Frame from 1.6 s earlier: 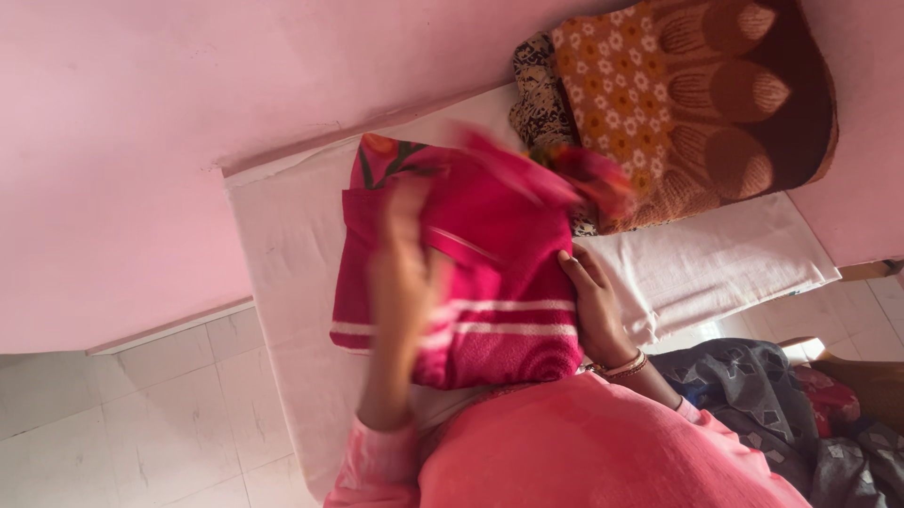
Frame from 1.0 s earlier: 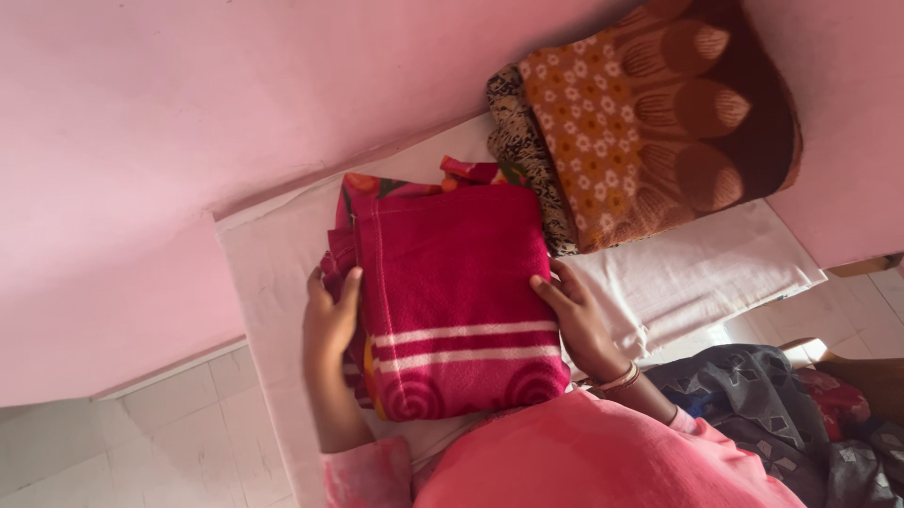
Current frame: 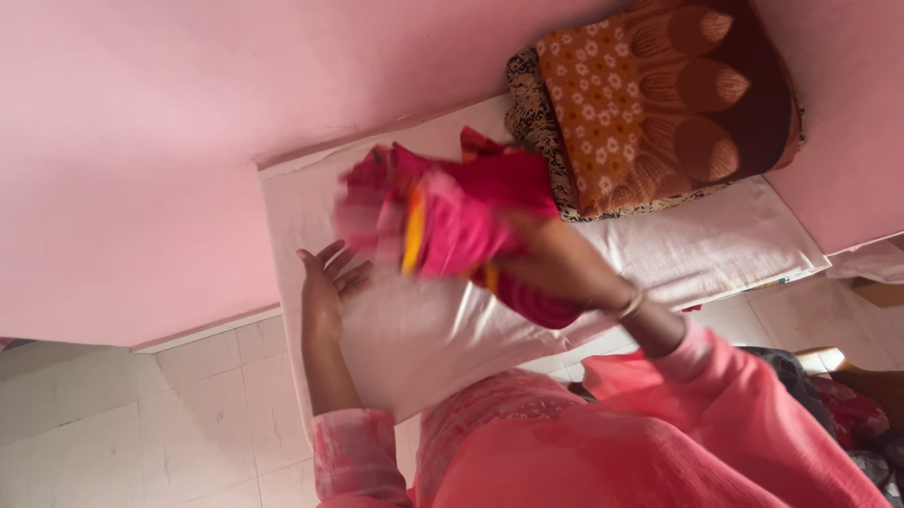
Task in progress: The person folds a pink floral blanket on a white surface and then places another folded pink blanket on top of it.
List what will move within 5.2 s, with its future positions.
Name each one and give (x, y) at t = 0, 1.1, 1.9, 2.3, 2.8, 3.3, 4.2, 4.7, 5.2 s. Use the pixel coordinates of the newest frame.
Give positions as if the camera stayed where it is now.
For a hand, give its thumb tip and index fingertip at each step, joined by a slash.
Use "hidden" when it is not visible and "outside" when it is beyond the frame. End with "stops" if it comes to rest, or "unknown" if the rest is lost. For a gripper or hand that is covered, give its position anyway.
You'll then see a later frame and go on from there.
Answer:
pink patterned blanket: (459, 226) (600, 408) (610, 435) (632, 453) (663, 449) (792, 466) (713, 464) (658, 437) (608, 482)
left hand: (304, 255)/(339, 247) (563, 424)/(565, 375) (583, 482)/(592, 451) outside/(475, 473) outside/(511, 504) outside/(645, 461) (551, 444)/(523, 413) (477, 421)/(471, 398) (483, 472)/(463, 435)
right hand: (487, 262)/(481, 218) (735, 385)/(703, 345) (685, 453)/(679, 416) (863, 412)/(816, 383) outside/(891, 400) (899, 462)/(857, 434) (900, 438)/(883, 442) (890, 325)/(879, 303) (795, 506)/(744, 425)

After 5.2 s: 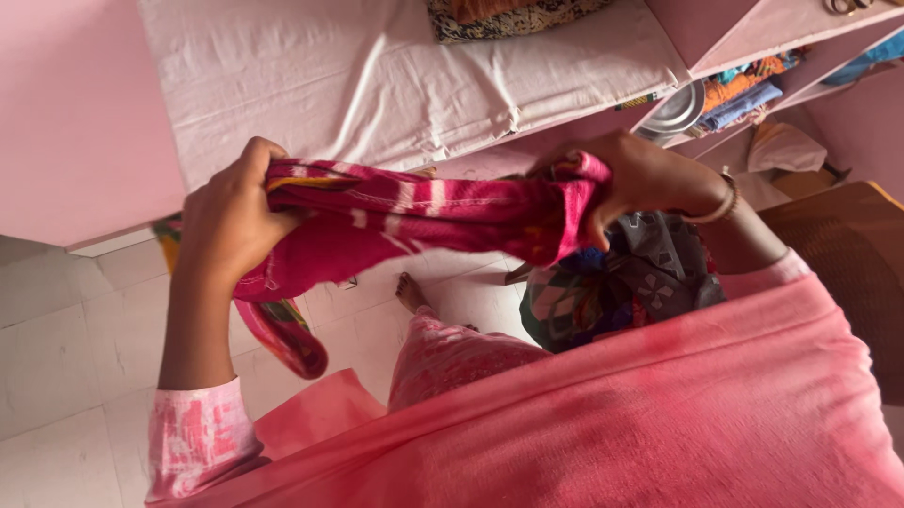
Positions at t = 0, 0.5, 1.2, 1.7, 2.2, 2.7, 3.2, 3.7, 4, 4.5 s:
pink patterned blanket: (417, 219) (473, 172) (453, 167) (429, 258) (424, 264) (428, 258) (466, 239) (566, 226) (563, 249) (516, 281)
left hand: (307, 211)/(281, 166) (241, 204)/(240, 180) (331, 194)/(343, 173) (418, 209)/(430, 173) (374, 216)/(402, 214) (344, 224)/(363, 198) (350, 213)/(357, 187) (560, 296)/(553, 240) (555, 306)/(552, 250) (536, 337)/(549, 330)
right hand: (584, 241)/(544, 171) (607, 75)/(618, 49) (607, 80)/(610, 59) (420, 278)/(437, 236) (493, 232)/(475, 233) (535, 224)/(508, 223) (620, 213)/(609, 199) (622, 246)/(620, 246) (643, 230)/(640, 213) (554, 244)/(547, 241)

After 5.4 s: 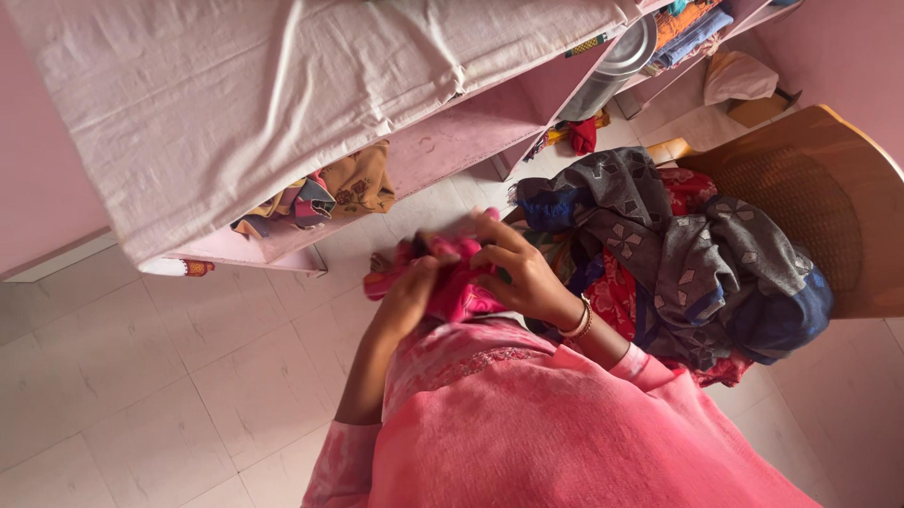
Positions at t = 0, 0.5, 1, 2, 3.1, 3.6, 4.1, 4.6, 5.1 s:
pink patterned blanket: (449, 279) (433, 264) (540, 250) (550, 217) (305, 238) (285, 202) (384, 236) (542, 219) (514, 187)
left hand: (435, 260)/(458, 263) (492, 278)/(484, 249) (482, 274)/(487, 263) (287, 258)/(294, 227) (103, 241)/(109, 249) (343, 229)/(343, 224) (372, 225)/(367, 199) (437, 220)/(441, 217) (493, 146)/(490, 139)
right hand: (476, 280)/(476, 264) (481, 267)/(475, 258) (662, 220)/(647, 217) (874, 111)/(872, 104) (530, 126)/(525, 116) (359, 234)/(344, 201) (465, 240)/(456, 215) (752, 158)/(743, 162) (585, 163)/(573, 129)

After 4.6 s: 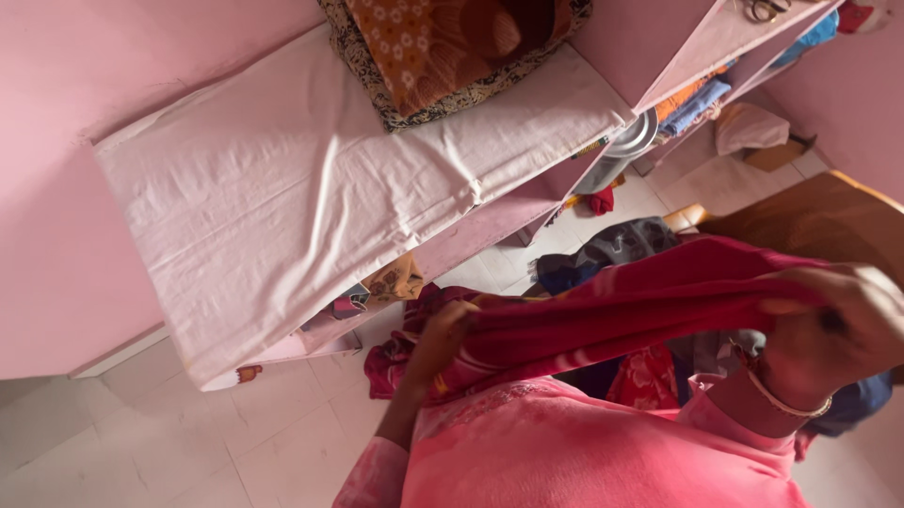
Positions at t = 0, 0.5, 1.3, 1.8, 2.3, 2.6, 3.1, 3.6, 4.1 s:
pink patterned blanket: (579, 325) (552, 305) (616, 269) (536, 304) (512, 298) (500, 316) (471, 330) (494, 320) (565, 305)
left hand: (472, 317)/(475, 313) (531, 275)/(527, 266) (497, 307)/(491, 298) (472, 299)/(469, 261) (349, 335)/(344, 319) (320, 344)/(315, 332) (459, 312)/(446, 306) (484, 322)/(485, 307) (448, 333)/(443, 326)
right hand: (785, 282)/(777, 284) (616, 271)/(601, 241) (742, 187)/(725, 173) (579, 260)/(566, 243) (646, 208)/(639, 199) (632, 208)/(639, 200) (473, 353)/(455, 293) (556, 268)/(537, 264) (774, 232)/(768, 224)

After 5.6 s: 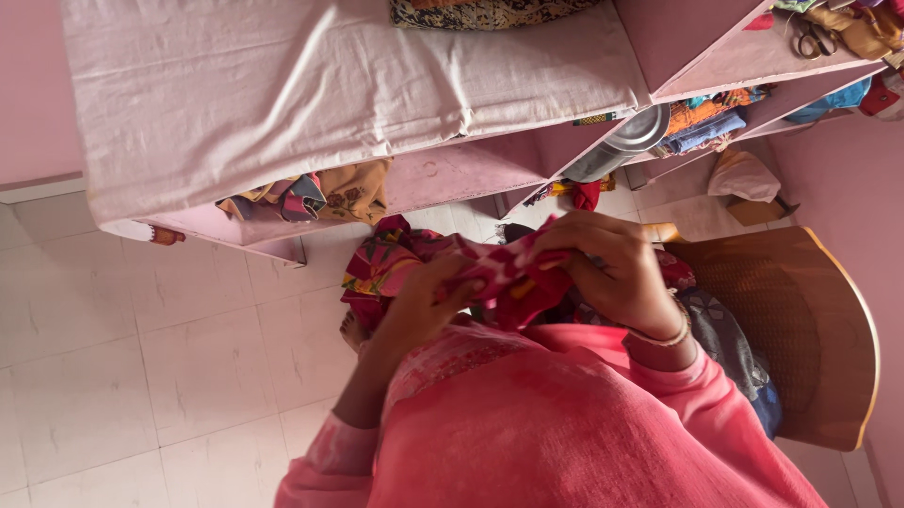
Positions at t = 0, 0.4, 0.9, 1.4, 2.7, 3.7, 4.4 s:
pink patterned blanket: (480, 275) (532, 279) (542, 281) (389, 275) (570, 287) (586, 263) (504, 273)
left hand: (479, 285)/(479, 268) (408, 256)/(407, 238) (339, 228)/(346, 225) (400, 261)/(399, 243) (490, 264)/(496, 235) (412, 232)/(415, 236) (488, 273)/(472, 260)
right hand: (574, 255)/(541, 250) (718, 274)/(707, 260) (793, 270)/(819, 243) (428, 264)/(416, 246) (689, 280)/(687, 275) (781, 232)/(795, 214) (546, 259)/(537, 237)

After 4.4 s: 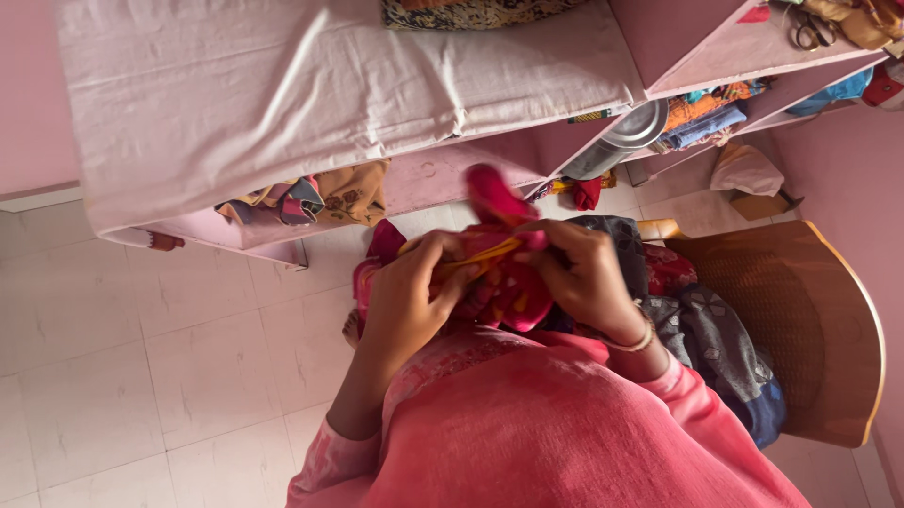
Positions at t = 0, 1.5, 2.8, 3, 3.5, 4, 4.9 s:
pink patterned blanket: (487, 268) (544, 255) (440, 255) (470, 254) (580, 267) (626, 258) (400, 350)
left hand: (471, 269)/(455, 256) (322, 244)/(329, 238) (345, 225)/(346, 206) (341, 228)/(340, 211) (324, 237)/(324, 222) (279, 249)/(280, 232) (411, 180)/(436, 173)
right hand: (529, 253)/(519, 232) (734, 237)/(742, 218) (501, 244)/(496, 220) (560, 243)/(563, 216) (754, 240)/(776, 221) (838, 220)/(852, 211) (386, 494)/(338, 497)

